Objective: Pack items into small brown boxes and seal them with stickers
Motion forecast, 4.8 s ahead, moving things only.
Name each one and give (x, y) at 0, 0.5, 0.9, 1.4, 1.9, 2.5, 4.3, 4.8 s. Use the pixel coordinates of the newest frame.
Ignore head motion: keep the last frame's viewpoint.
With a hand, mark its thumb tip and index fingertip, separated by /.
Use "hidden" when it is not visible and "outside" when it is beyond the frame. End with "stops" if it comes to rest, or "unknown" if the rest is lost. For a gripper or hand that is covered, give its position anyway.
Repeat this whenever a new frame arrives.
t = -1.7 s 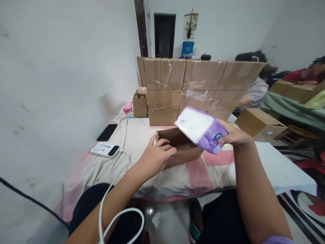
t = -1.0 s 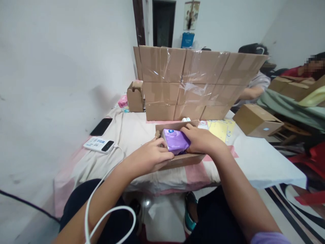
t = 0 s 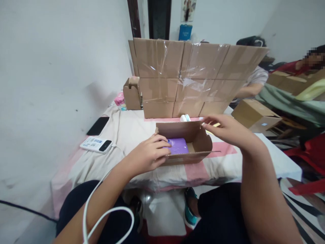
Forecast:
small brown cardboard box: (184, 144) (182, 145) (181, 148) (180, 150) (180, 151) (178, 147) hidden hidden
left hand: (167, 156)/(171, 157) (165, 140)/(166, 122) (170, 146)/(172, 140) (169, 152)/(176, 141) (170, 151)/(175, 140) (169, 157)/(174, 142) unknown
right hand: (201, 128)/(198, 128) (204, 129)/(202, 137) (197, 133)/(200, 135) (192, 140)/(196, 142) (191, 137)/(195, 139) (199, 118)/(195, 110) (191, 121)/(192, 121) unknown

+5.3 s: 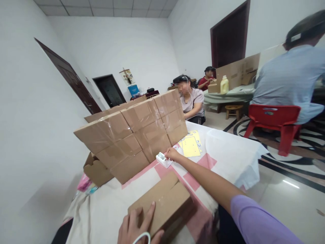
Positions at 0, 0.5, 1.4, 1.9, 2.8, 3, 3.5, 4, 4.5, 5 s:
left hand: (153, 226)/(152, 204) (155, 226)/(154, 204) (159, 229)/(154, 203) stops
right hand: (166, 158)/(166, 156) (167, 158)/(166, 154) (168, 159)/(168, 156) (169, 161)/(170, 158) (166, 158)/(165, 155) (166, 157)/(166, 154) (166, 155)/(166, 150) (169, 161)/(167, 158) (171, 163)/(168, 161) (170, 164)/(168, 166)

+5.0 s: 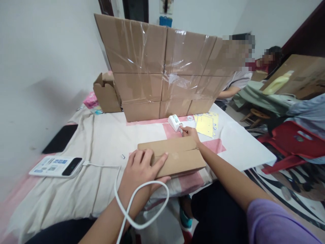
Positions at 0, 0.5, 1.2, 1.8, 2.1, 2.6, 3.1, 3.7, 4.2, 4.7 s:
small brown cardboard box: (173, 157) (172, 158) (170, 160) (167, 163) (167, 162) (166, 165) (167, 162) (169, 162) stops
left hand: (167, 176)/(166, 155) (169, 175)/(167, 153) (175, 178)/(168, 156) (174, 176)/(168, 156) (175, 176)/(168, 156) (176, 176)/(168, 156) (176, 178)/(168, 158) (176, 179)/(168, 157) (176, 178)/(169, 157) (175, 175)/(168, 157)
right hand: (182, 130)/(178, 131) (192, 124)/(188, 120) (190, 145)/(185, 137) (182, 141)/(180, 131) (184, 146)/(184, 140) (183, 134)/(181, 131) (184, 149)/(183, 146) (201, 171)/(189, 154) (195, 160)/(183, 154) (205, 172)/(192, 157)

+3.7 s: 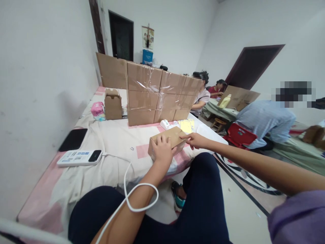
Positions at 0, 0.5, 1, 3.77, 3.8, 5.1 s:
small brown cardboard box: (169, 142) (168, 141) (170, 140) (162, 140) (162, 140) (165, 138)
left hand: (175, 147)/(169, 137) (175, 147)/(169, 138) (174, 145)/(169, 138) (159, 148)/(159, 136) (159, 148)/(159, 136) unknown
right hand: (187, 142)/(180, 137) (183, 138)/(176, 138) (189, 143)/(181, 139) (188, 116)/(187, 117) (187, 116)/(186, 117) (178, 139)/(177, 139)

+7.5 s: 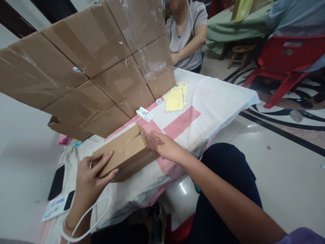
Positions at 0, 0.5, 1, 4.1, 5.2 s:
small brown cardboard box: (124, 153) (124, 153) (124, 156) (186, 61) hidden
pink wet wipes pack: (64, 140) (64, 140) (64, 140) (64, 140) (54, 143)
left hand: (115, 168)/(111, 152) (115, 167)/(111, 152) (116, 168)/(113, 153) (158, 175)/(157, 161) (54, 142)/(51, 145)
right hand: (154, 150)/(143, 134) (150, 148)/(145, 141) (150, 154)/(141, 135) (184, 78)/(186, 74) (71, 137)/(69, 123)

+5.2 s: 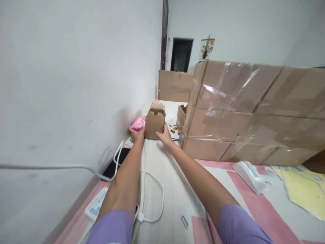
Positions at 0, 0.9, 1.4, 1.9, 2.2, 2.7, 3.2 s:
pink wet wipes pack: (138, 124) (82, 148) (196, 200) (205, 173) (216, 160) (264, 232) (243, 216)
left hand: (140, 124)/(135, 124) (101, 138)/(89, 133) (234, 213)/(223, 200) (218, 187)/(215, 181) unknown
right hand: (156, 131)/(162, 120) (181, 193)/(186, 150) unknown

